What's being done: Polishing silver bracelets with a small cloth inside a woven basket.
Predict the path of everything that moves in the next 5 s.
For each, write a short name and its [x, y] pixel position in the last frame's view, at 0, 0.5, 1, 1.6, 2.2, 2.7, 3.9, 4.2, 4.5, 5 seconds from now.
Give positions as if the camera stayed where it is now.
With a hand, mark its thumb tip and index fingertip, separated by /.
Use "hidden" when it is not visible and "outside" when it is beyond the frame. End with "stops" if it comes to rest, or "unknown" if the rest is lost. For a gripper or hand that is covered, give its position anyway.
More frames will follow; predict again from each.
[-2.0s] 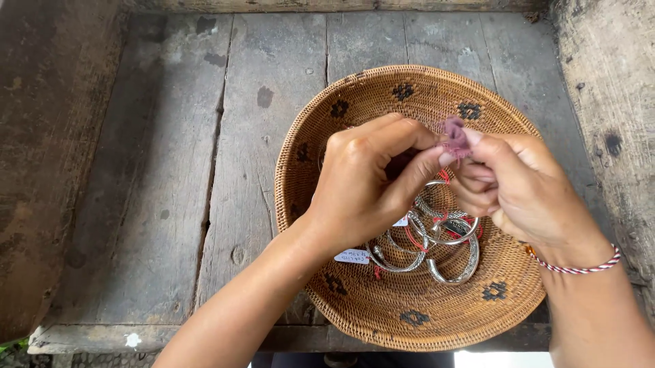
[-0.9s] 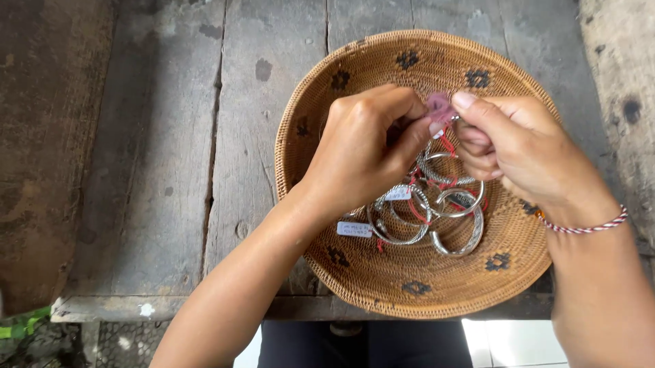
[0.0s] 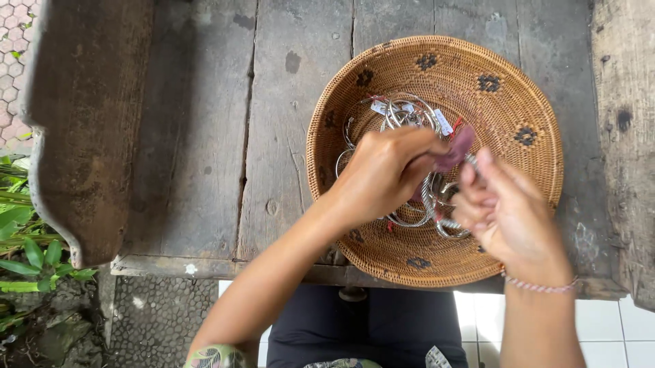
small purple polishing cloth: [454, 149] [467, 108] [444, 75] [466, 64] [466, 78] [468, 76] [464, 74] [459, 80] [468, 89] [467, 68]
braided silver cuff bracelet: [452, 184] [461, 145] [450, 117] [462, 106] [484, 84] [480, 92] [486, 87] [478, 92] [495, 81] [479, 93]
left hand: [433, 157]/[442, 162] [424, 112]/[453, 102] [406, 92]/[427, 79] [428, 82]/[443, 71] [431, 94]/[444, 85] [442, 92]/[442, 82] [460, 75]/[462, 78] [457, 76]/[463, 76] [461, 83]/[469, 85] [451, 68]/[454, 69]
right hand: [482, 154]/[466, 180] [474, 113]/[481, 129] [458, 76]/[461, 98] [482, 74]/[481, 98] [514, 48]/[515, 73] [516, 49]/[520, 77] [520, 46]/[525, 74] [519, 46]/[522, 76] [527, 42]/[533, 70] [514, 51]/[518, 82]

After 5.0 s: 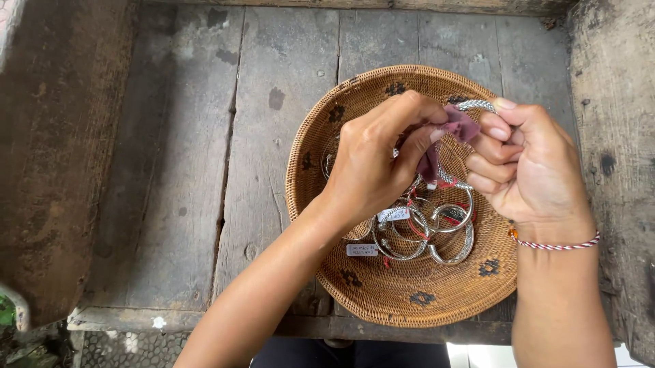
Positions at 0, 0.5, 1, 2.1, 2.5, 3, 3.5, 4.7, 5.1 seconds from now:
small purple polishing cloth: [455, 127] [453, 127] [462, 142] [451, 135] [447, 134] [440, 143] [442, 141] [460, 128] [443, 120]
braided silver cuff bracelet: [467, 143] [464, 144] [480, 134] [459, 153] [458, 154] [458, 154] [459, 148] [478, 133] [463, 150]
left hand: [438, 125]/[441, 127] [431, 129]/[436, 127] [447, 142]/[451, 140] [447, 127]/[443, 134] [440, 127]/[428, 131] [440, 125]/[428, 127] [436, 126]/[427, 129] [452, 149]/[441, 145] [414, 135]/[431, 125]
right hand: [501, 104]/[506, 135] [496, 106]/[502, 138] [514, 98]/[522, 127] [483, 112]/[498, 141] [482, 116]/[497, 146] [480, 115]/[494, 145] [487, 110]/[499, 139] [516, 98]/[520, 125] [495, 108]/[503, 141]

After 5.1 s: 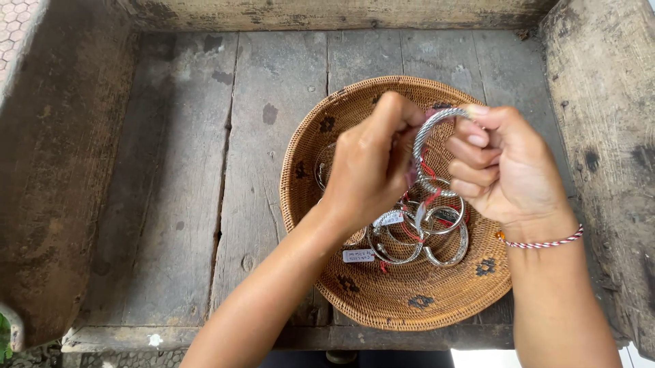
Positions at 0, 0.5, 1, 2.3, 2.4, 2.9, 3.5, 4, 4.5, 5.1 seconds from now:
small purple polishing cloth: [426, 123] [430, 105] [401, 91] [439, 122] [428, 126] [437, 125] [432, 113] [462, 135] [445, 132] [432, 129]
braided silver cuff bracelet: [448, 151] [436, 155] [426, 119] [443, 148] [444, 148] [459, 141] [448, 140] [472, 134] [476, 128] [461, 134]
left hand: [400, 139]/[415, 128] [420, 125]/[421, 106] [386, 96]/[390, 94] [437, 149]/[449, 115] [435, 147]/[426, 136] [449, 159]/[448, 120] [435, 135]/[428, 127] [465, 163]/[466, 143] [457, 162]/[443, 161] [445, 146]/[418, 140]
right hand: [474, 110]/[485, 140] [455, 104]/[457, 143] [473, 94]/[432, 106] [463, 100]/[457, 134] [460, 101]/[456, 133] [473, 98]/[468, 119] [477, 91]/[465, 121] [489, 81]/[485, 118] [509, 78]/[496, 115] [497, 82]/[490, 121]

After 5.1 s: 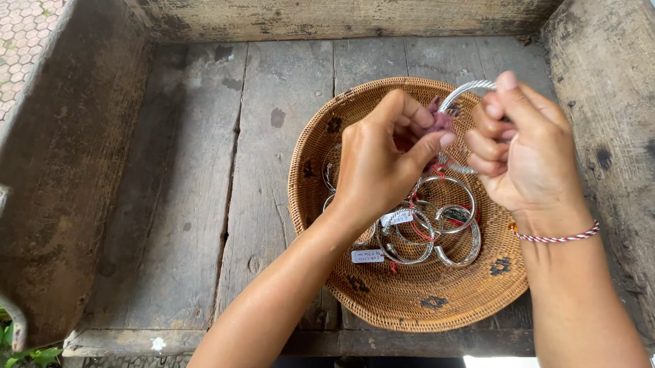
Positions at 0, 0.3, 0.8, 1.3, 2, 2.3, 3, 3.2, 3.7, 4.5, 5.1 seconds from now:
small purple polishing cloth: [439, 121] [436, 104] [438, 115] [432, 149] [432, 115] [430, 113] [424, 144] [415, 131] [449, 149] [423, 110] [431, 141]
braided silver cuff bracelet: [469, 127] [454, 139] [450, 144] [443, 145] [463, 127] [469, 123] [442, 146] [435, 127] [469, 110] [440, 146] [451, 135]
left hand: [453, 138]/[426, 132] [446, 124]/[426, 125] [446, 128]/[436, 117] [444, 127]/[434, 140] [423, 122]/[426, 95] [410, 129]/[435, 91] [424, 123]/[423, 122] [412, 108]/[402, 112] [455, 148]/[447, 157] [426, 123]/[427, 118] [436, 132]/[428, 140]
right hand: [504, 73]/[498, 113] [475, 92]/[476, 129] [464, 102]/[466, 135] [458, 104]/[464, 135] [498, 75]/[494, 115] [508, 70]/[500, 112] [453, 101]/[441, 142] [476, 87]/[447, 100] [506, 73]/[498, 110] [443, 118]/[457, 152] [468, 105]/[480, 141]

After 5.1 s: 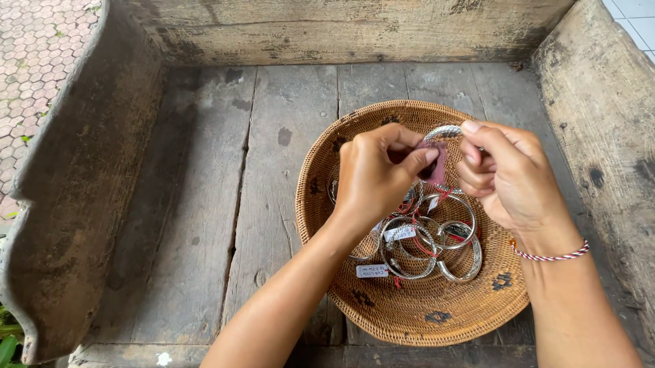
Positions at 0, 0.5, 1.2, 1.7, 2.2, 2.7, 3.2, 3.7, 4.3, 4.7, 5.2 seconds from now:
small purple polishing cloth: [432, 160] [440, 184] [427, 158] [427, 163] [433, 158] [408, 130] [402, 102] [404, 128] [424, 142] [407, 137] [417, 143]
braided silver cuff bracelet: [450, 155] [459, 151] [449, 163] [440, 174] [444, 168] [433, 109] [444, 142] [430, 142] [440, 160] [429, 150] [434, 162]
left hand: [436, 153]/[429, 160] [446, 176]/[433, 183] [435, 157]/[426, 154] [436, 157]/[426, 159] [436, 155]/[421, 151] [408, 118]/[404, 127] [401, 113]/[407, 87] [406, 125]/[413, 113] [418, 147]/[427, 130] [402, 133]/[411, 124] [417, 143]/[419, 131]
right hand: [466, 128]/[478, 161] [480, 118]/[493, 146] [458, 128]/[474, 161] [447, 140]/[465, 169] [455, 134]/[472, 165] [450, 132]/[432, 133] [461, 118]/[456, 152] [452, 131]/[438, 153] [451, 145]/[451, 179] [455, 146]/[436, 152] [452, 146]/[441, 162]

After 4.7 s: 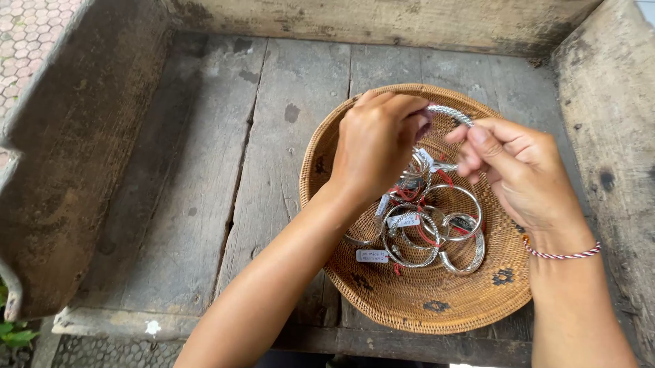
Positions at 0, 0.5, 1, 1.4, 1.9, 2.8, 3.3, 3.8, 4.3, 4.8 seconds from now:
small purple polishing cloth: [423, 122] [430, 131] [429, 134] [432, 143] [427, 137] [452, 141] [447, 146] [445, 148] [435, 149] [440, 145]
braided silver cuff bracelet: [444, 137] [447, 150] [451, 149] [451, 157] [451, 152] [440, 178] [444, 176] [449, 173] [456, 155] [459, 146]
left hand: [418, 118]/[428, 109] [432, 130]/[434, 118] [431, 130]/[418, 143] [428, 136]/[419, 151] [424, 133]/[411, 154] [433, 143]/[436, 154] [448, 136]/[443, 155] [445, 130]/[432, 160] [439, 123]/[422, 158] [446, 122]/[437, 152]
right hand: [472, 135]/[451, 140] [468, 135]/[455, 151] [475, 134]/[463, 149] [471, 140]/[459, 156] [476, 133]/[464, 150] [448, 156]/[441, 162] [455, 150]/[443, 154] [462, 145]/[451, 148] [476, 135]/[469, 144] [488, 123]/[477, 133]

